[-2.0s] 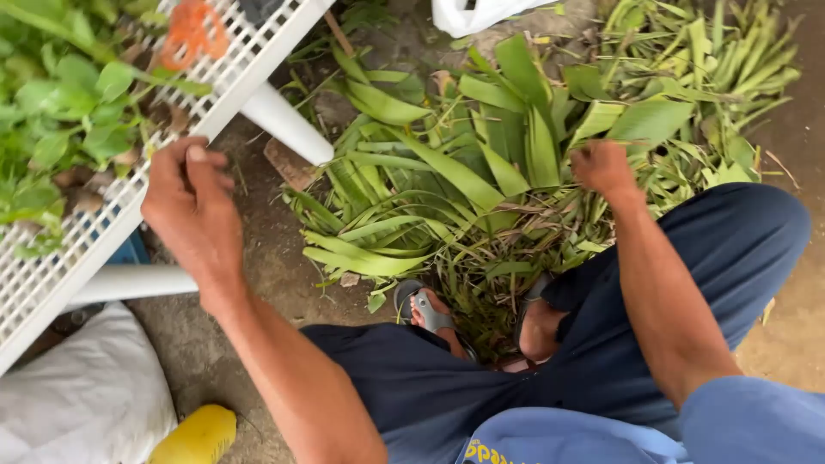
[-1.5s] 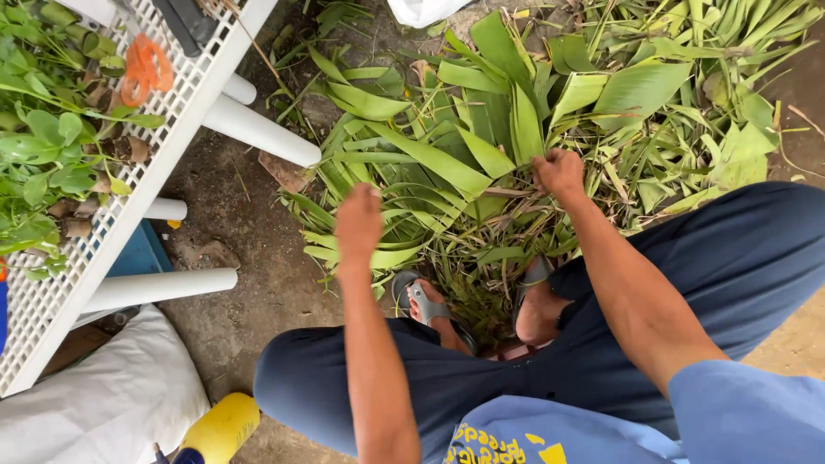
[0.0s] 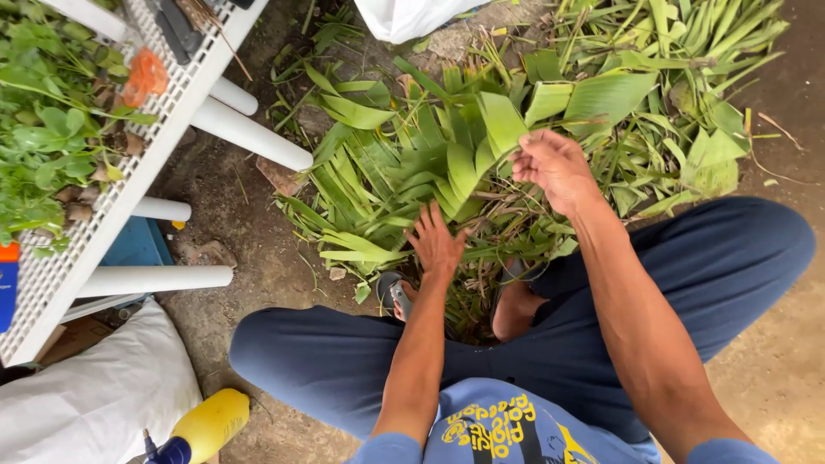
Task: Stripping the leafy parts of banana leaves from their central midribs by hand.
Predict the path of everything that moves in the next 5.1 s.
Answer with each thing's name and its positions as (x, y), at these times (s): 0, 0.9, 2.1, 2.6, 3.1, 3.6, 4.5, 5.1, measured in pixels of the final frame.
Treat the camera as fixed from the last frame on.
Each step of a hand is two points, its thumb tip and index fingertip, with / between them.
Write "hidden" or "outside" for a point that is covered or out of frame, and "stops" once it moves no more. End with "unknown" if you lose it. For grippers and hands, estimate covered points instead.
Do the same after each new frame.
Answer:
split banana leaf with midrib: (419, 180) (393, 193) (355, 147) (392, 223) (385, 210) (385, 215) (372, 205) (360, 210)
left hand: (466, 232)/(433, 202) (366, 180)/(351, 198) (226, 173)/(232, 170) (440, 263)/(420, 267) (437, 210)/(442, 210) (450, 228)/(442, 234) (455, 219)/(433, 203) (448, 220)/(431, 206)
right hand: (520, 141)/(517, 142) (431, 248)/(460, 210) (505, 53)/(519, 47) (502, 226)/(516, 218) (502, 209)/(499, 195) (471, 204)/(481, 206) (476, 206)/(467, 196) (467, 206)/(461, 202)

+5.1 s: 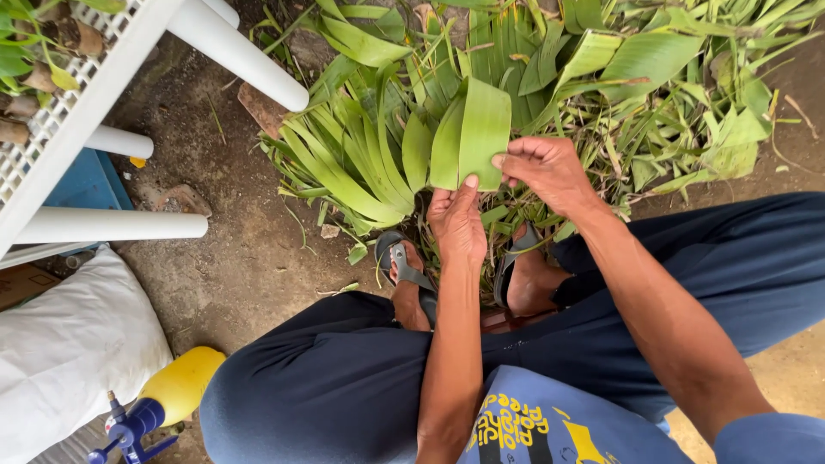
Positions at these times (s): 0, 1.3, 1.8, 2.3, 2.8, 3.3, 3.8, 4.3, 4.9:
left hand: (476, 180)/(455, 163) (478, 182)/(460, 167) (479, 182)/(461, 167) (479, 182)/(461, 168) (478, 184)/(462, 170) (478, 183)/(460, 168) (478, 185)/(460, 169) (476, 186)/(463, 172) (450, 185)/(440, 174)
right hand: (504, 166)/(498, 161) (505, 168)/(501, 162) (504, 169)/(500, 163) (503, 169)/(500, 163) (502, 169)/(501, 166) (503, 171)/(502, 170) (504, 173)/(501, 170) (489, 159)/(494, 156) (547, 76)/(568, 75)

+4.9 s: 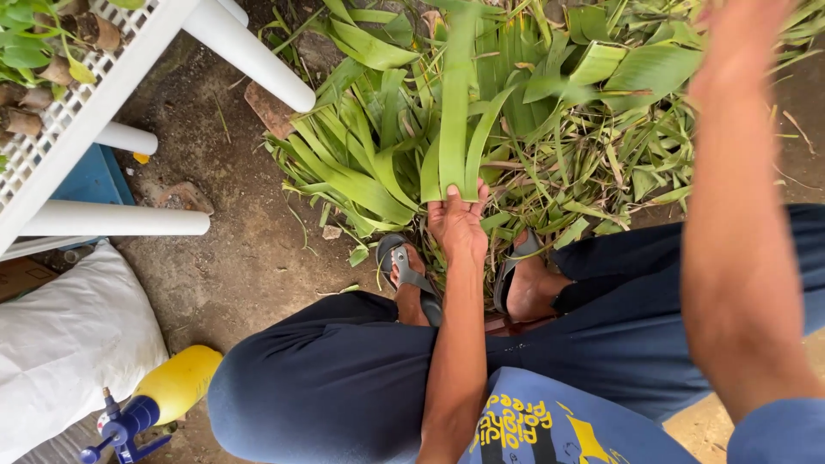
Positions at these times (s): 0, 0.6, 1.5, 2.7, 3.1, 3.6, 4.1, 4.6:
bunch of torn banana leaf strips: hidden hidden hidden (511, 132) (511, 130) (684, 47) (541, 148) (579, 129)
left hand: (454, 188)/(444, 177) (460, 185)/(466, 184) (470, 184)/(477, 196) (476, 177)/(478, 190) (479, 176)/(483, 181) (454, 189)/(459, 192) (460, 189)/(468, 197) (473, 182)/(476, 208)
right hand: (555, 82)/(575, 82) (506, 150)/(514, 158) (494, 169)/(490, 170) (481, 171)/(492, 176) (480, 160)/(485, 164) (667, 9)/(661, 20) (486, 170)/(494, 170) (559, 129)/(561, 125)

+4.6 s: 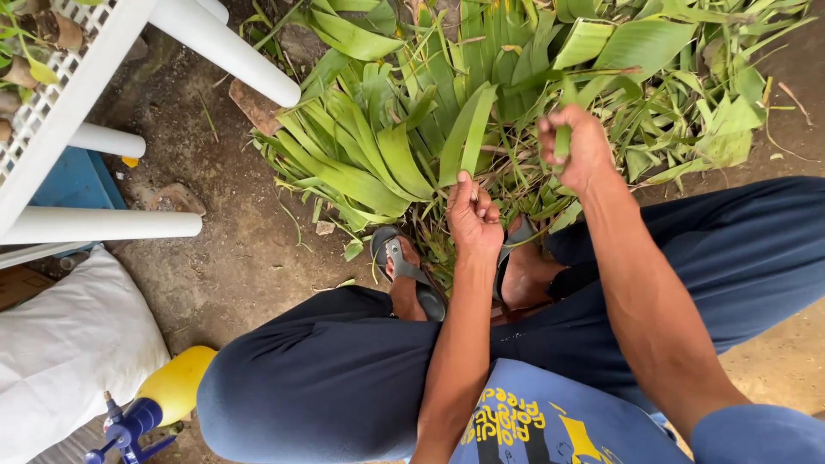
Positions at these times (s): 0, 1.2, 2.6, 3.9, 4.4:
bunch of torn banana leaf strips: (567, 110) (552, 104) (541, 114) (544, 108) (536, 110)
left hand: (462, 170)/(467, 196) (459, 171)/(472, 164) (472, 182)/(464, 170) (473, 178)/(470, 175) (475, 177)/(473, 176)
right hand: (547, 111)/(549, 107) (532, 114)/(532, 116) (500, 153)/(509, 151) (502, 145)/(508, 137) (497, 158)/(501, 142)

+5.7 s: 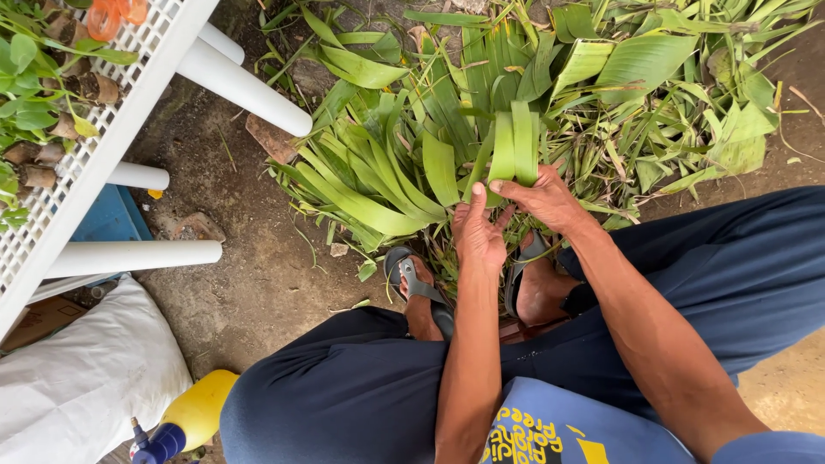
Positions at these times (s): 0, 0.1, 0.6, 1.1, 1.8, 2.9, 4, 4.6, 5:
split banana leaf with midrib: (420, 184) (421, 182) (414, 183) (412, 179) (400, 177) (424, 177) (424, 177) (421, 181) (420, 182)
bunch of torn banana leaf strips: (523, 142) (524, 140) (526, 144) (533, 140) (520, 147) (551, 135) (551, 138) (538, 140) (540, 144)
left hand: (481, 181)/(478, 196) (482, 180)/(474, 199) (476, 192)/(470, 207) (467, 190)/(463, 196) (459, 180)/(460, 184) (488, 189)/(480, 181) (496, 182)/(483, 172) (489, 188)/(477, 178) (487, 185)/(475, 175)
right hand: (495, 190)/(492, 170) (495, 188)/(492, 172) (498, 191)/(495, 175) (513, 183)/(505, 167) (506, 200)/(502, 182) (510, 169)/(519, 173) (513, 171)/(518, 173) (506, 180)/(512, 184) (504, 180)/(511, 184)

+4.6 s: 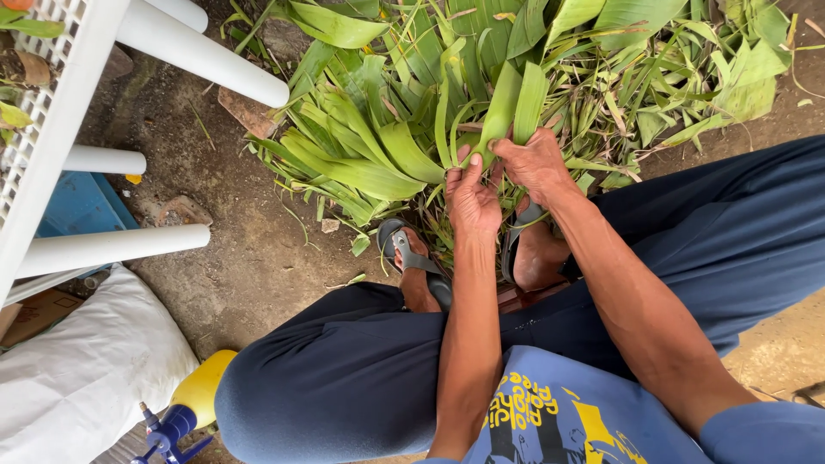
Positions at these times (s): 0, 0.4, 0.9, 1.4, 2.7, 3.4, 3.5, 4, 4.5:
split banana leaf with midrib: (407, 155) (407, 156) (407, 156) (407, 157) (407, 156) (405, 158) (408, 157) (424, 142) (404, 157)
bunch of torn banana leaf strips: (530, 103) (533, 107) (528, 106) (527, 105) (531, 98) (542, 82) (526, 104) (559, 73) (537, 84)
left hand: (479, 158)/(467, 147) (478, 155)/(465, 145) (478, 154)/(466, 147) (477, 153)/(465, 146) (477, 158)/(467, 152) (452, 153)/(448, 157) (466, 153)/(461, 158) (481, 134)/(481, 155) (459, 151)/(465, 171)
right hand: (497, 148)/(503, 153) (495, 148)/(502, 153) (491, 147)/(497, 148) (488, 150)/(494, 152) (480, 132)/(481, 133) (489, 114)/(503, 136) (477, 140)/(491, 150) (508, 108)/(518, 109) (486, 117)/(498, 126)

